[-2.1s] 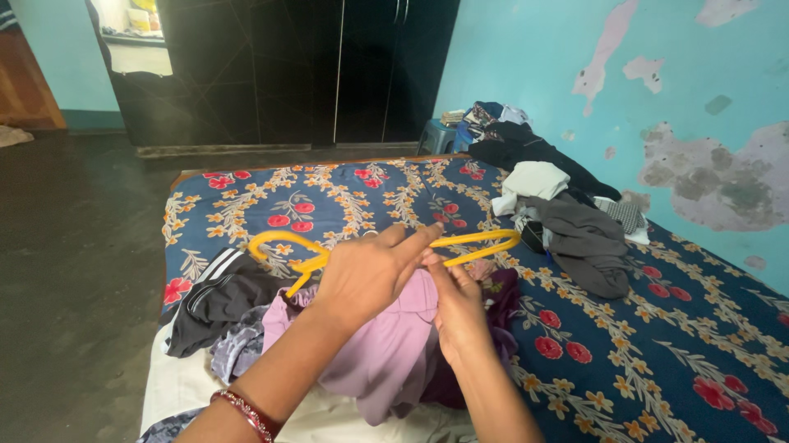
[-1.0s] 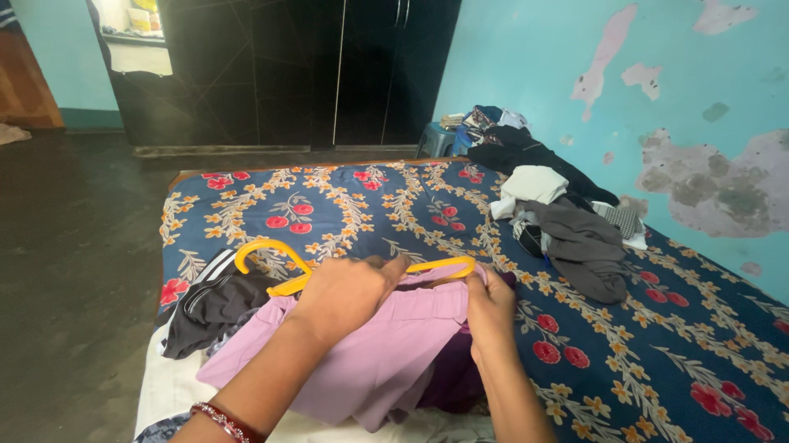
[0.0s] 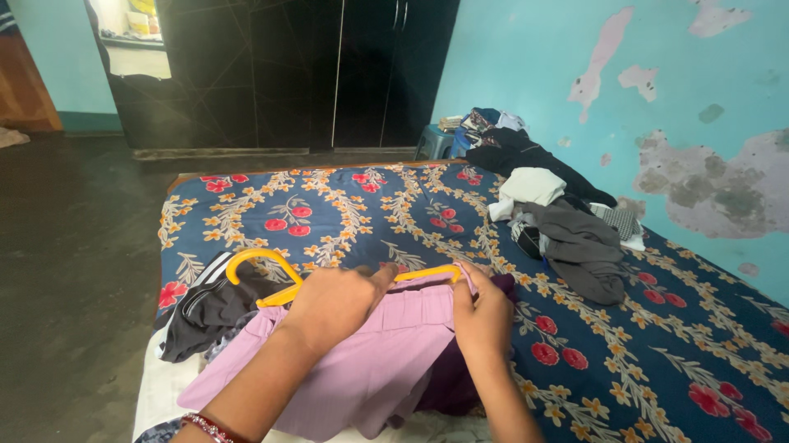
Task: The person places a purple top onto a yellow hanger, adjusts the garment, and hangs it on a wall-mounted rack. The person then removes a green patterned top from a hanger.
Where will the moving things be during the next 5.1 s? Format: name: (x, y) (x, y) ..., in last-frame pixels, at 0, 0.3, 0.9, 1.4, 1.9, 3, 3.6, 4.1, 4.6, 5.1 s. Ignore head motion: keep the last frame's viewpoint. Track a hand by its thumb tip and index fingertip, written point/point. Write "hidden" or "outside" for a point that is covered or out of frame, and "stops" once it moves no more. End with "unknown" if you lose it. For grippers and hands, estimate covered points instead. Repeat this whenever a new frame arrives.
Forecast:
yellow plastic hanger: (288, 295) (288, 295) (295, 292) (297, 289) (297, 289) (294, 300) (292, 302) (294, 310) stops
left hand: (369, 287)/(389, 264) (376, 287)/(384, 274) (379, 294)/(394, 277) (382, 294)/(397, 279) (381, 296)/(394, 282) (372, 304)/(397, 277) (371, 304)/(395, 275) (370, 312)/(392, 282) (364, 313)/(388, 281) (370, 317)/(393, 286)
right hand: (461, 279)/(461, 260) (462, 281)/(463, 263) (471, 283)/(467, 266) (471, 287)/(467, 272) (468, 289)/(465, 274) (470, 284)/(466, 281) (468, 284)/(458, 275) (465, 293)/(457, 280) stops

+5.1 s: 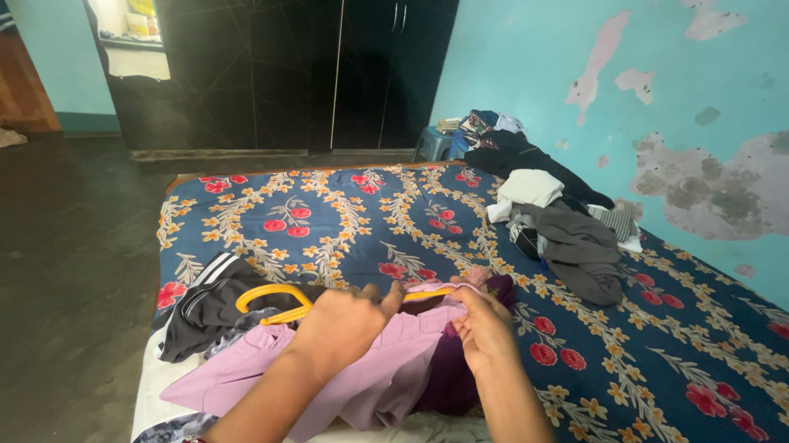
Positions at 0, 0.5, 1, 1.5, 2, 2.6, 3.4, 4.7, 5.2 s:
yellow plastic hanger: (292, 315) (291, 317) (289, 323) (288, 327) (289, 328) (285, 322) (291, 316) (363, 263) (367, 267)
light purple top: (355, 374) (358, 373) (358, 376) (361, 380) (362, 383) (355, 382) (356, 384) (366, 359) (366, 363)
left hand: (369, 316)/(392, 285) (369, 316)/(392, 285) (366, 316)/(385, 286) (366, 318)/(382, 286) (367, 319)/(384, 285) (366, 309)/(371, 299) (371, 317)/(384, 303) (343, 297)/(329, 257) (327, 292)/(314, 287)
right hand: (454, 291)/(455, 282) (453, 289)/(452, 277) (443, 293)/(452, 275) (439, 295)/(445, 277) (434, 299)/(435, 283) (406, 313)/(411, 281) (410, 315)/(403, 282) (433, 310)/(442, 301) (440, 310)/(448, 299)

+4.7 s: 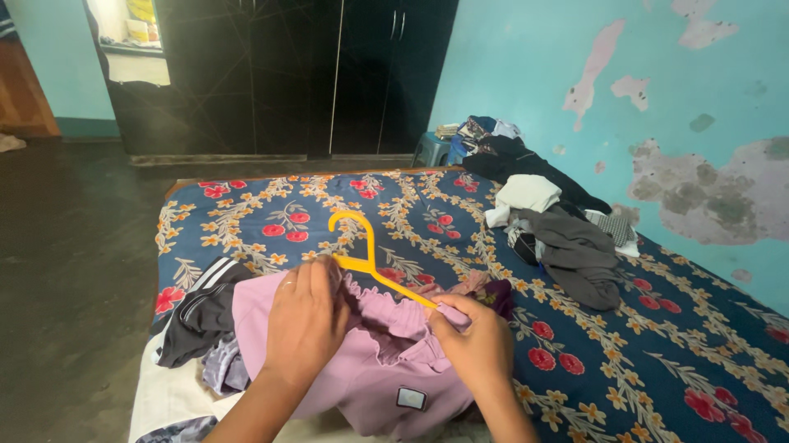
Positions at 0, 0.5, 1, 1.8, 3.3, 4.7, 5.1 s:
yellow plastic hanger: (361, 267) (365, 272) (391, 288) (394, 294) (403, 310) (385, 280) (370, 269)
light purple top: (364, 363) (364, 367) (379, 376) (383, 382) (382, 383) (377, 372) (374, 368)
left hand: (341, 301)/(328, 262) (325, 296)/(312, 291) (347, 309)/(335, 297) (349, 310)/(335, 295) (330, 303)/(314, 297) (353, 292)/(344, 291) (339, 285)/(332, 279)
right hand: (431, 314)/(439, 304) (438, 314)/(445, 303) (410, 307)/(416, 292) (413, 316)/(418, 298) (417, 321)/(418, 308) (460, 313)/(459, 290) (459, 322)/(467, 292)

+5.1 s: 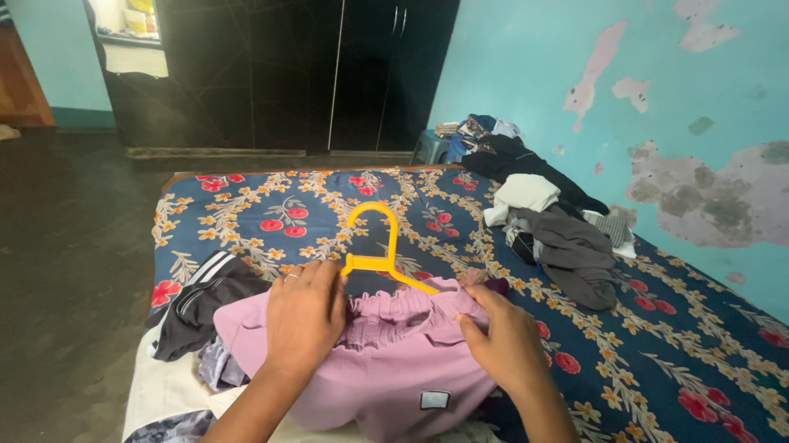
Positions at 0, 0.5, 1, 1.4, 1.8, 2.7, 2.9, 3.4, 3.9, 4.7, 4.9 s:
yellow plastic hanger: (374, 265) (375, 273) (395, 255) (395, 247) (381, 238) (362, 233) (361, 210) (352, 198) (336, 207) (317, 236) (313, 247)
light purple top: (376, 363) (376, 373) (380, 358) (384, 352) (376, 334) (363, 329) (354, 310) (343, 304) (332, 316) (315, 349) (315, 359)
left hand: (342, 280)/(335, 273) (348, 285)/(342, 277) (357, 301)/(346, 255) (334, 302)/(340, 227) (330, 273)/(313, 249) (318, 259)/(288, 234) (313, 233)/(283, 210) (301, 219)/(270, 192) (283, 229)/(248, 207) (266, 266)/(227, 238) (265, 276)/(222, 251)
right hand: (462, 319)/(470, 289) (435, 320)/(457, 302) (450, 307)/(470, 292) (455, 299)/(486, 275) (458, 282)/(484, 260) (467, 289)/(481, 266) (468, 276)/(481, 251) (465, 270)/(474, 248) (460, 279)/(470, 255) (451, 308)/(466, 280) (451, 317)/(467, 289)

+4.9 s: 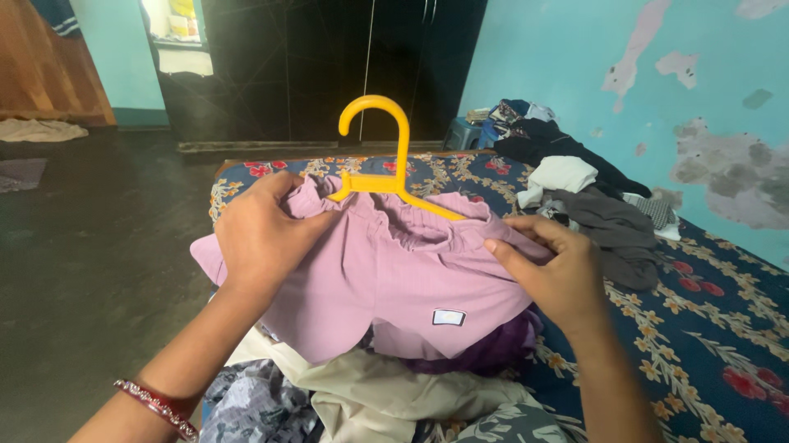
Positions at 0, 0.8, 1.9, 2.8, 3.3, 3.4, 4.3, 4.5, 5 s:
yellow plastic hanger: (376, 185) (368, 201) (370, 197) (376, 136) (301, 0) outside hidden hidden hidden
light purple top: (378, 278) (378, 300) (371, 295) (375, 226) (315, 143) (265, 134) hidden hidden hidden
left hand: (337, 207)/(302, 187) (326, 229)/(284, 204) (324, 220)/(291, 199) (330, 152)/(298, 123) (247, 30)/outside (183, 3)/outside unknown
right hand: (494, 246)/(509, 224) (504, 265)/(518, 241) (494, 263)/(511, 239) (489, 204)/(500, 185) (458, 91)/(465, 73) (424, 77)/(439, 62) outside unknown

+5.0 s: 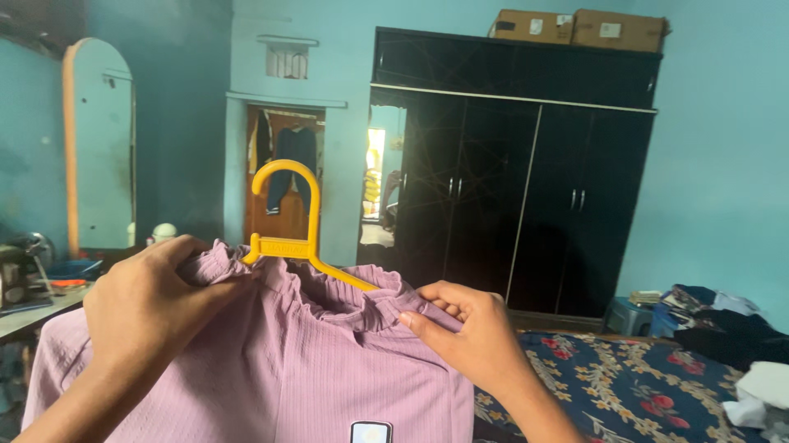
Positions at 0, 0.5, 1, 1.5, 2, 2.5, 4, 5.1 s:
yellow plastic hanger: (286, 249) (298, 257) (325, 219) (314, 220) (300, 167) (339, 116) (268, 90) (299, 119)
light purple top: (281, 367) (277, 344) (323, 283) (312, 257) (298, 205) (323, 155) (243, 121) (285, 137)
left hand: (247, 284)/(199, 253) (257, 279)/(224, 236) (304, 239)/(275, 214) (297, 224)/(276, 215) (266, 174)/(258, 161) (266, 120)/(254, 123) (217, 96)/(202, 88) (264, 123)/(255, 116)
right hand: (401, 316)/(412, 301) (391, 324)/(397, 309) (405, 262)/(407, 259) (388, 261)/(394, 253) (372, 209)/(379, 206) (415, 163)/(422, 161) (312, 122)/(321, 112) (327, 141)/(333, 135)

